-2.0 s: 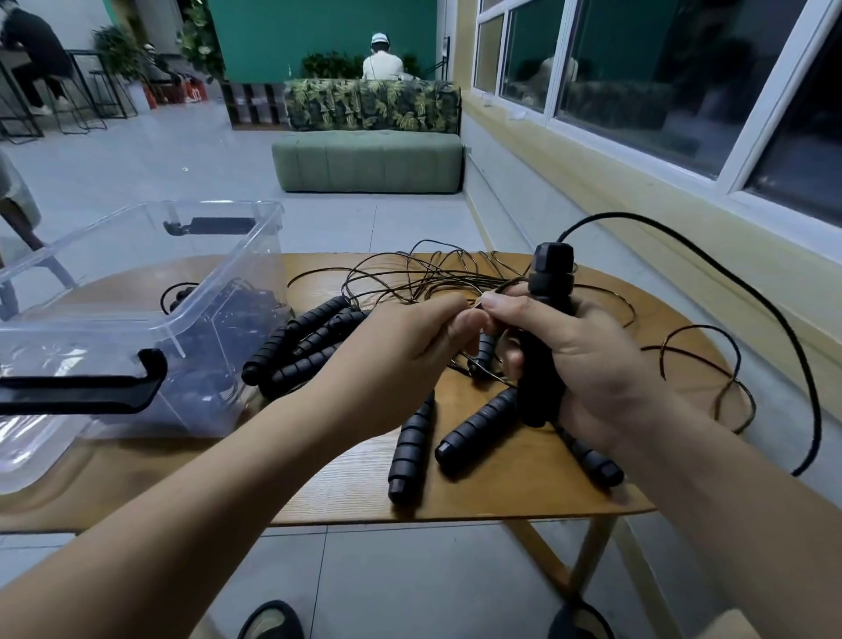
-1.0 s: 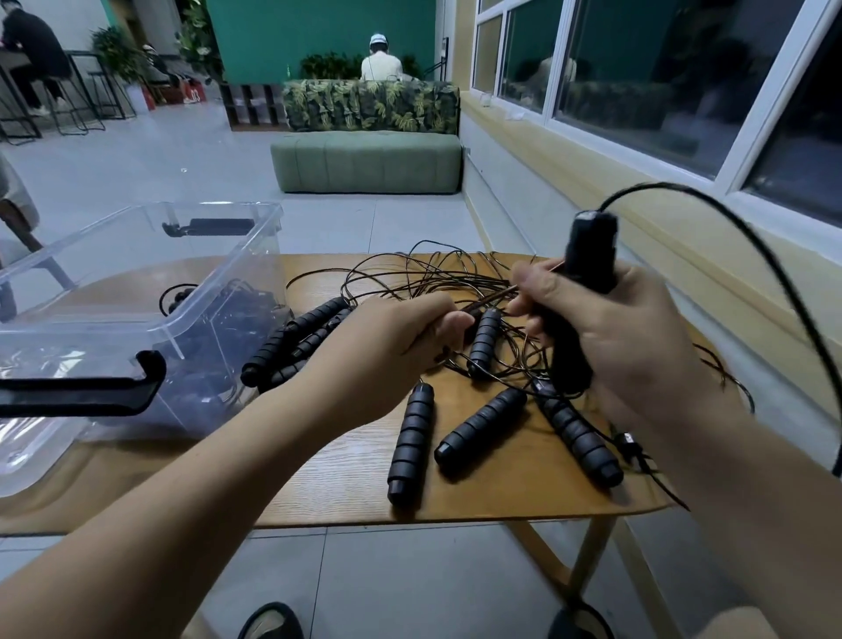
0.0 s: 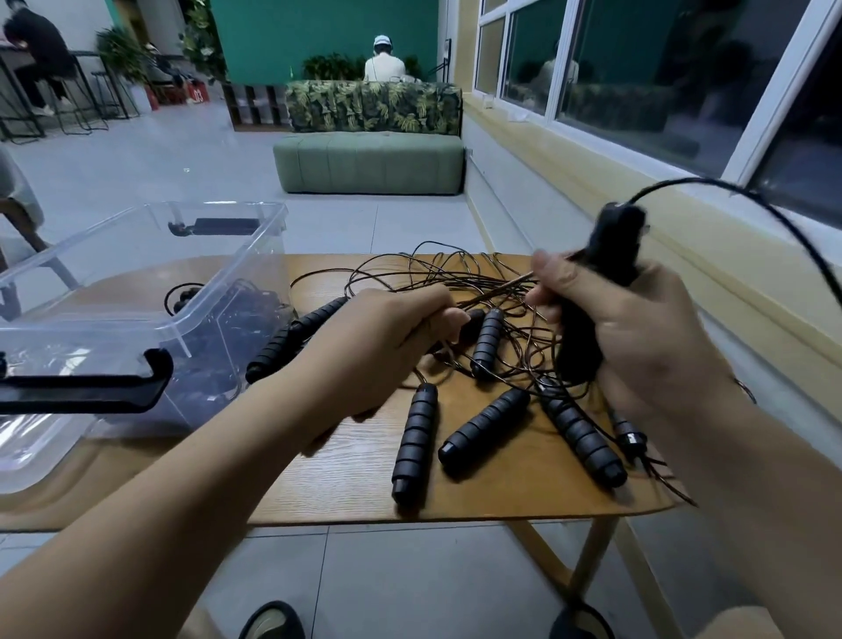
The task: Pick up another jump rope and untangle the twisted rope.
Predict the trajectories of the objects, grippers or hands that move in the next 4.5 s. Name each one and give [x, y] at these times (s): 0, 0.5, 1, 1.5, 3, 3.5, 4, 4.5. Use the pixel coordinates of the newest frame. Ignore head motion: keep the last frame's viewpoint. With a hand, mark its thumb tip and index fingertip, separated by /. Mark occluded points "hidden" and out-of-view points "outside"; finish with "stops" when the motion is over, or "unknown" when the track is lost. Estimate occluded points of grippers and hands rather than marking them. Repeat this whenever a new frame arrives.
black jump rope with foam handles: [599, 292] [577, 304] [616, 286] [553, 325] [553, 318] [597, 298] [608, 289] [616, 289]
left hand: [456, 310]/[441, 334] [490, 325]/[480, 338] [492, 311]/[496, 347] [483, 313]/[485, 348] [468, 307]/[462, 333] [446, 291]/[443, 320] [461, 311]/[460, 328] [480, 394]/[468, 375]
right hand: [547, 260]/[547, 279] [521, 269]/[522, 293] [560, 243]/[572, 270] [496, 303]/[493, 312] [500, 296]/[497, 302] [542, 267]/[543, 276] [553, 256]/[557, 267] [568, 253]/[569, 260]

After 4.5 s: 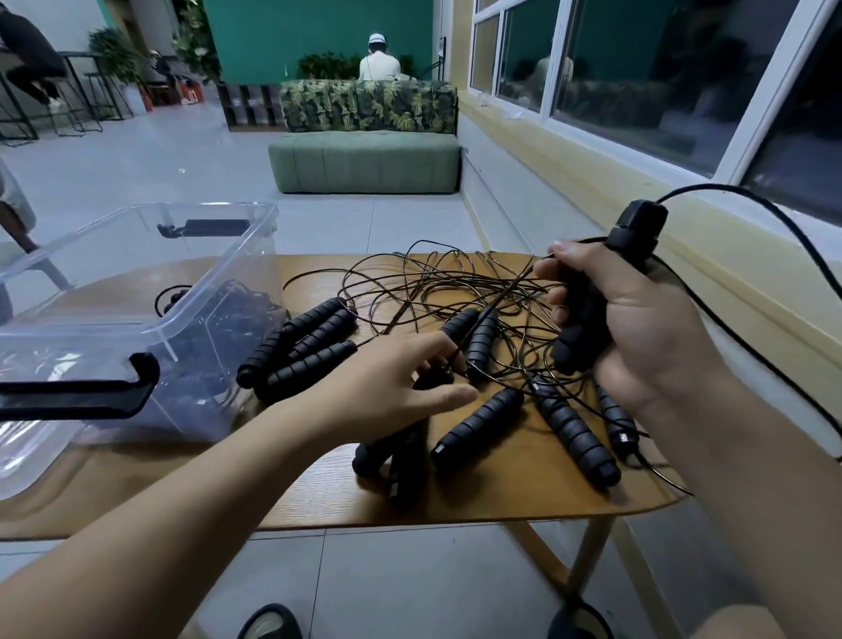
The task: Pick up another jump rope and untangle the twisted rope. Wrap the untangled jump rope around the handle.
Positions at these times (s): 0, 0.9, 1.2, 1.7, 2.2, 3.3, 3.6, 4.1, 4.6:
black jump rope with foam handles: [606, 287] [473, 385] [470, 381] [459, 364] [477, 351] [540, 267] [545, 290] [513, 458] [533, 279]
left hand: [472, 395]/[460, 375] [459, 333]/[446, 332] [450, 331]/[438, 326] [437, 310]/[429, 308] [422, 276]/[428, 298] [514, 374]/[491, 388] [501, 367]/[487, 398] [502, 378]/[468, 383] [504, 344]/[509, 391]
right hand: [558, 251]/[558, 258] [479, 319]/[463, 360] [482, 330]/[461, 347] [441, 415]/[431, 323] [495, 430]/[474, 366] [530, 339]/[543, 250] [546, 352]/[536, 299] [581, 493]/[528, 456] [531, 386]/[510, 308]

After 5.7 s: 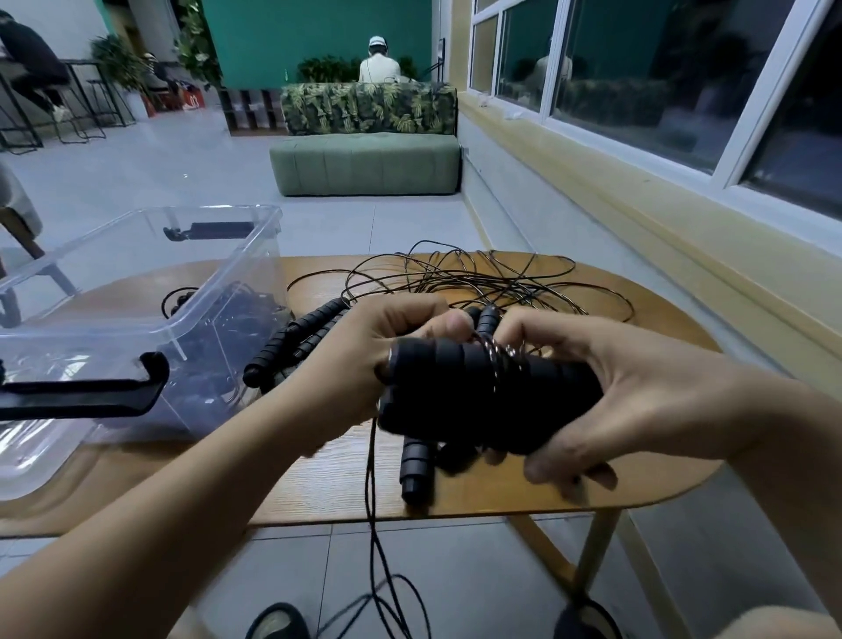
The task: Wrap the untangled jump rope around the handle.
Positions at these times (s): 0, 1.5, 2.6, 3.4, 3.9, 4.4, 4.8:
black jump rope with foam handles: [489, 393] [489, 407] [480, 344] [476, 345] [540, 279] [494, 393] [510, 284]
left hand: [461, 335]/[424, 369] [459, 344]/[443, 369] [462, 313]/[447, 345] [440, 368]/[426, 378] [475, 352]/[466, 373] [447, 334]/[421, 343] [446, 309]/[444, 363]
right hand: [536, 478]/[500, 387] [561, 490]/[494, 377] [497, 362]/[503, 328] [526, 399]/[512, 331] [545, 299]/[564, 238] [548, 427]/[485, 348] [570, 322]/[512, 248]

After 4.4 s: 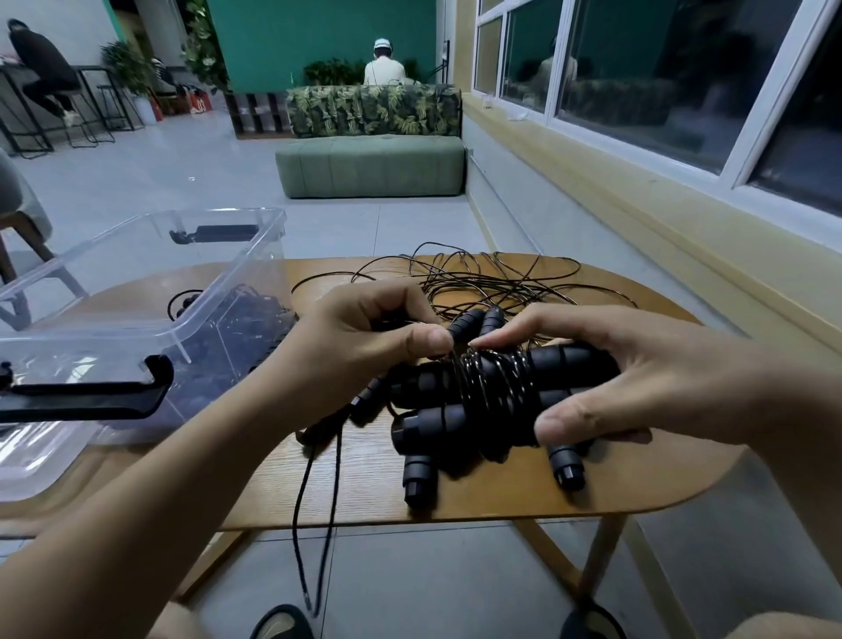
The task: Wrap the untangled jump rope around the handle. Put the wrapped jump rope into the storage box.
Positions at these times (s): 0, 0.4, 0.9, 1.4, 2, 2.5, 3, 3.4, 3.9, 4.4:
black jump rope with foam handles: [497, 398] [514, 287] [528, 298] [488, 430] [499, 277] [479, 280] [385, 246] [240, 180] [165, 285] [181, 332]
left hand: [450, 337]/[424, 346] [449, 312]/[447, 367] [487, 360]/[464, 382] [453, 356]/[426, 353] [448, 301]/[436, 338] [447, 318]/[450, 330] [426, 187]/[416, 243] [280, 169]/[262, 163] [176, 303]/[191, 270] [180, 339]/[215, 314]
right hand: [552, 433]/[489, 352] [575, 326]/[516, 251] [534, 329]/[533, 267] [547, 457]/[476, 374] [530, 302]/[507, 244] [490, 322]/[507, 263] [422, 303]/[419, 233] [275, 281]/[254, 204] [214, 263]/[206, 232] [215, 267]/[199, 269]

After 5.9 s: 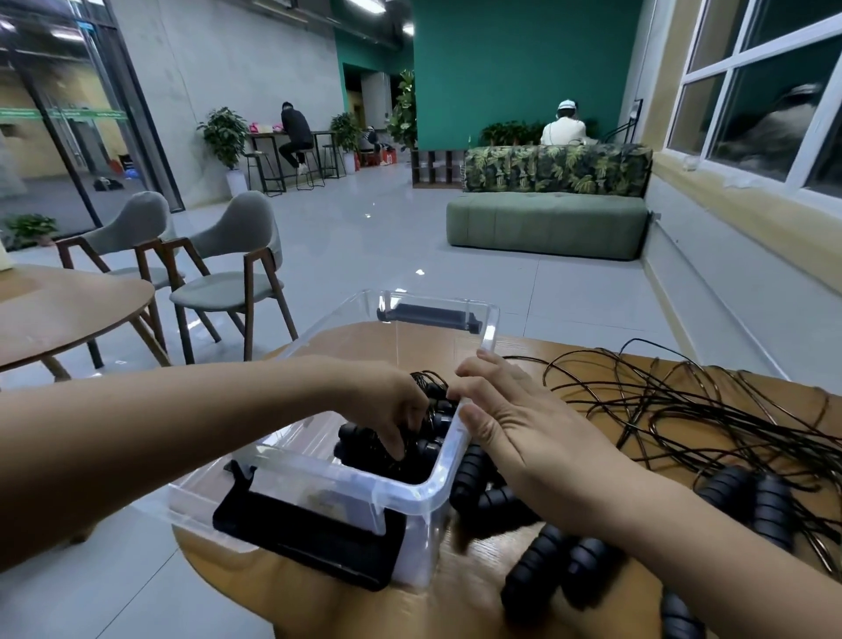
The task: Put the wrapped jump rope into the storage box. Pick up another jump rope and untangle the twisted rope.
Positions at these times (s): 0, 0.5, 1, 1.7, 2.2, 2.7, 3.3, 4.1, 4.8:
black jump rope with foam handles: [388, 448] [392, 454] [394, 448] [387, 445] [385, 442] [380, 444] [371, 439] hidden hidden
black jump rope with foam handles: [772, 511] [772, 511] [772, 511] [772, 511] [772, 511] [772, 511] [772, 511] [770, 530] [818, 512]
left hand: [398, 462]/[411, 433] [378, 462]/[383, 436] [369, 460]/[369, 440] [362, 485]/[382, 429] [354, 478]/[397, 404] [350, 483]/[387, 431] [413, 402]/[426, 391] [711, 501]/[707, 507] [730, 497]/[737, 415]
right hand: [467, 404]/[447, 397] [464, 408]/[442, 390] [450, 430]/[439, 393] [434, 424]/[422, 387] [432, 424]/[421, 383] [433, 424]/[421, 385] [481, 429]/[465, 362] [812, 546]/[841, 559] outside/[834, 506]

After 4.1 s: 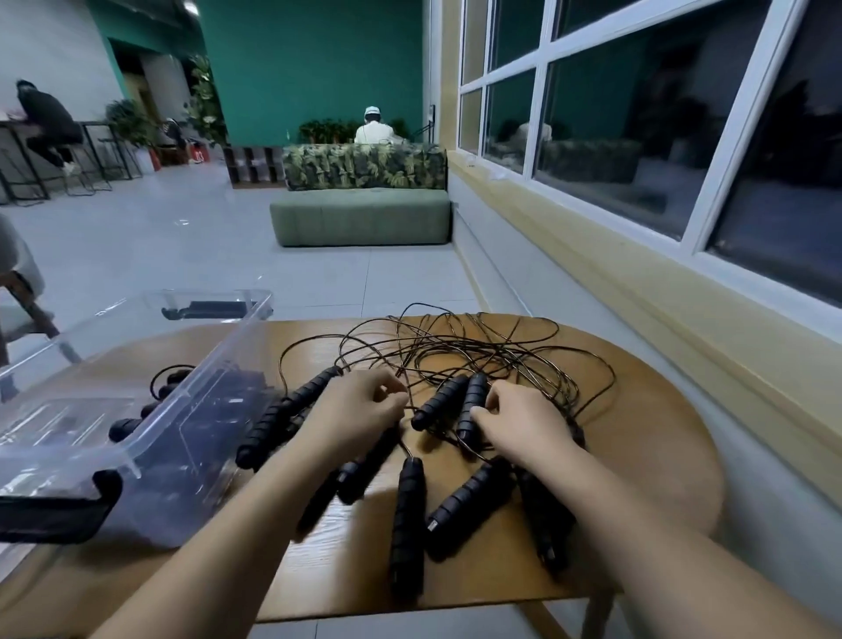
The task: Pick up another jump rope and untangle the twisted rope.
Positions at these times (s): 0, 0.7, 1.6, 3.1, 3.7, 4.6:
black jump rope with foam handles: [472, 410] [480, 388] [490, 386] [581, 330] [507, 366] [496, 377]
left hand: [406, 395]/[406, 400] [420, 390]/[416, 336] [447, 378]/[436, 392] [408, 378]/[410, 390] [449, 384]/[438, 400] [441, 390]/[439, 401]
right hand: [473, 407]/[489, 409] [479, 377]/[468, 376] [447, 368]/[457, 383] [530, 315]/[535, 316] [461, 363]/[465, 381] [454, 377]/[461, 383]

